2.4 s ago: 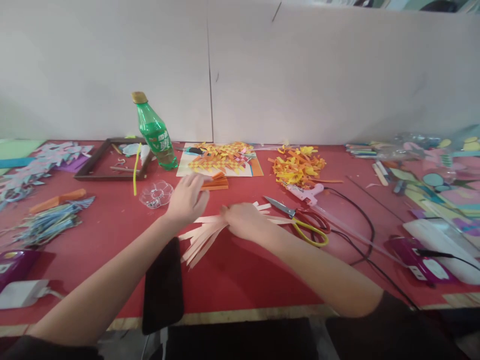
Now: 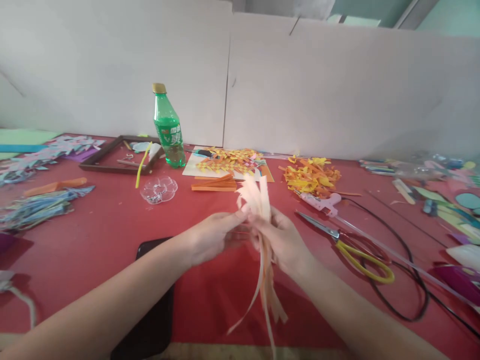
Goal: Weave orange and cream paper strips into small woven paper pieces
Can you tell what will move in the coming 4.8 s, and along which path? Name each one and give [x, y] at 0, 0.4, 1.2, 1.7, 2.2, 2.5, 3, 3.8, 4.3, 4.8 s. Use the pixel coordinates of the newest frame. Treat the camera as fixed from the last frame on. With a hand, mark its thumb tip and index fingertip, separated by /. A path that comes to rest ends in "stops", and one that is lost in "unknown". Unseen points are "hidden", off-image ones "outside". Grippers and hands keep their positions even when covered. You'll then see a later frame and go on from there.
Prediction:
bundle of cream paper strips: [263, 240] [236, 240] [230, 247] [230, 247] [226, 248] [228, 248] stops
left hand: [248, 206]/[254, 222] [232, 204]/[239, 206] [248, 229]/[251, 234] [242, 219]/[252, 230] [233, 213]/[241, 215] [240, 214]/[245, 223] [246, 214]/[246, 229] [246, 216]/[247, 229] [248, 217]/[246, 231] [238, 213]/[244, 218]
right hand: [248, 215]/[255, 222] [236, 221]/[241, 235] [252, 202]/[254, 204] [255, 199]/[257, 194] [256, 204]/[255, 205] [247, 208]/[250, 210] [244, 211]/[248, 211] [250, 206]/[254, 207] [254, 203]/[260, 199] [256, 203]/[259, 196]

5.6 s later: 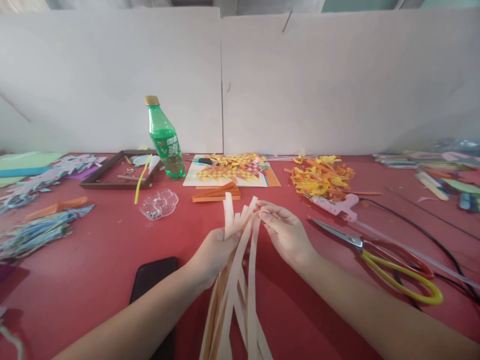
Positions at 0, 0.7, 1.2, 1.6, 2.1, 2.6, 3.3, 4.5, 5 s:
left hand: [247, 229]/[250, 244] [235, 224]/[243, 225] [244, 223]/[250, 230] [253, 229]/[256, 243] [257, 235]/[256, 243] [251, 228]/[254, 236] [252, 233]/[247, 226] [253, 234]/[248, 234] [247, 226]/[243, 235]
right hand: [262, 214]/[267, 209] [273, 216]/[273, 216] [250, 225]/[254, 223] [249, 225]/[253, 224] [249, 226]/[254, 224] [254, 223]/[259, 222] [251, 226]/[257, 228] [258, 221]/[263, 220] [259, 220]/[266, 220]

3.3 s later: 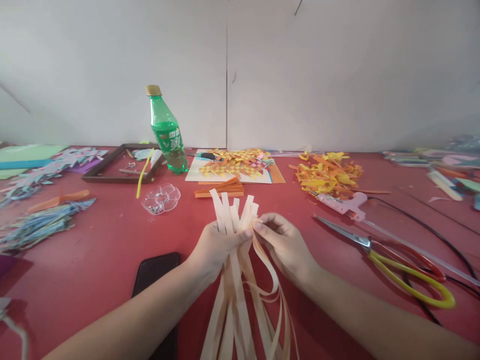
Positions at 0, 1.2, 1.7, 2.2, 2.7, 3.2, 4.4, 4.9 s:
left hand: [257, 230]/[251, 223] [258, 232]/[252, 232] [252, 223]/[247, 232] [257, 230]/[253, 235] [257, 231]/[252, 238] [256, 233]/[253, 239] [256, 226]/[254, 230] [254, 224]/[253, 231]
right hand: [256, 223]/[262, 225] [263, 218]/[268, 218] [265, 217]/[271, 217] [262, 219]/[266, 219] [260, 220]/[266, 221] [261, 219]/[268, 220] [260, 220]/[261, 215] [263, 218]/[268, 214]

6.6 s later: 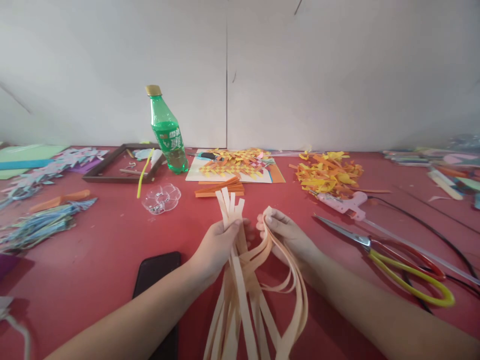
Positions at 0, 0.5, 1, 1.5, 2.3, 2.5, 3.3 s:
bundle of cream paper strips: [244, 272] [243, 275] [244, 275] [242, 275] [240, 272] [241, 273] [245, 283]
left hand: [247, 219]/[252, 226] [256, 225]/[249, 248] [259, 228]/[256, 241] [254, 224]/[252, 233] [253, 225]/[250, 230] [258, 229]/[255, 233] [230, 212]/[236, 211]
right hand: [264, 218]/[266, 220] [254, 223]/[258, 223] [255, 222]/[259, 223] [260, 219]/[264, 216] [262, 216]/[259, 208] [262, 216]/[261, 210] [282, 233]/[276, 226]

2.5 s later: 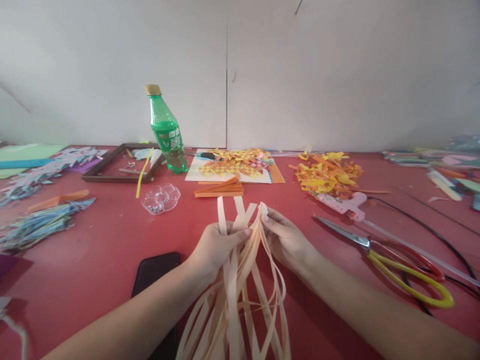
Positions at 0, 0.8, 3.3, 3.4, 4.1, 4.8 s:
bundle of cream paper strips: [240, 273] [244, 283] [295, 284] [263, 287] [262, 277] [262, 286]
left hand: [257, 230]/[254, 234] [229, 212]/[235, 211] [236, 218]/[242, 221] [250, 224]/[248, 237] [244, 216]/[249, 222] [245, 216]/[254, 210]
right hand: [262, 216]/[261, 210] [281, 233]/[275, 227] unknown

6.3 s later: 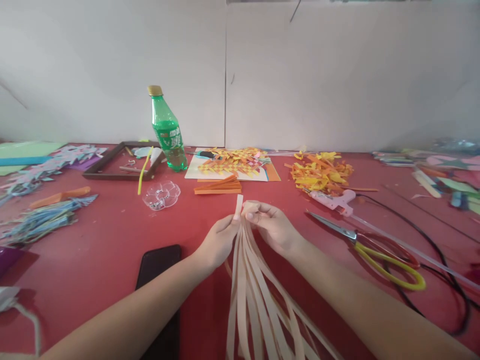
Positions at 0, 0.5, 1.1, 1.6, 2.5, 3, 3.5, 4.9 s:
bundle of cream paper strips: [251, 275] [255, 275] [251, 276] [246, 276] [239, 280] [240, 279] stops
left hand: [245, 212]/[252, 222] [247, 211]/[258, 221] [247, 212]/[240, 222] [249, 214]/[241, 222] [249, 216]/[242, 222] [250, 215]/[243, 221] [246, 213]/[241, 219] [246, 215]/[239, 221]
right hand: [247, 214]/[252, 217] [245, 217]/[247, 208] [246, 217]/[249, 204] [252, 210]/[250, 197] [251, 210]/[250, 207] [256, 206]/[249, 201] [259, 208]/[247, 199] [248, 219]/[248, 216]

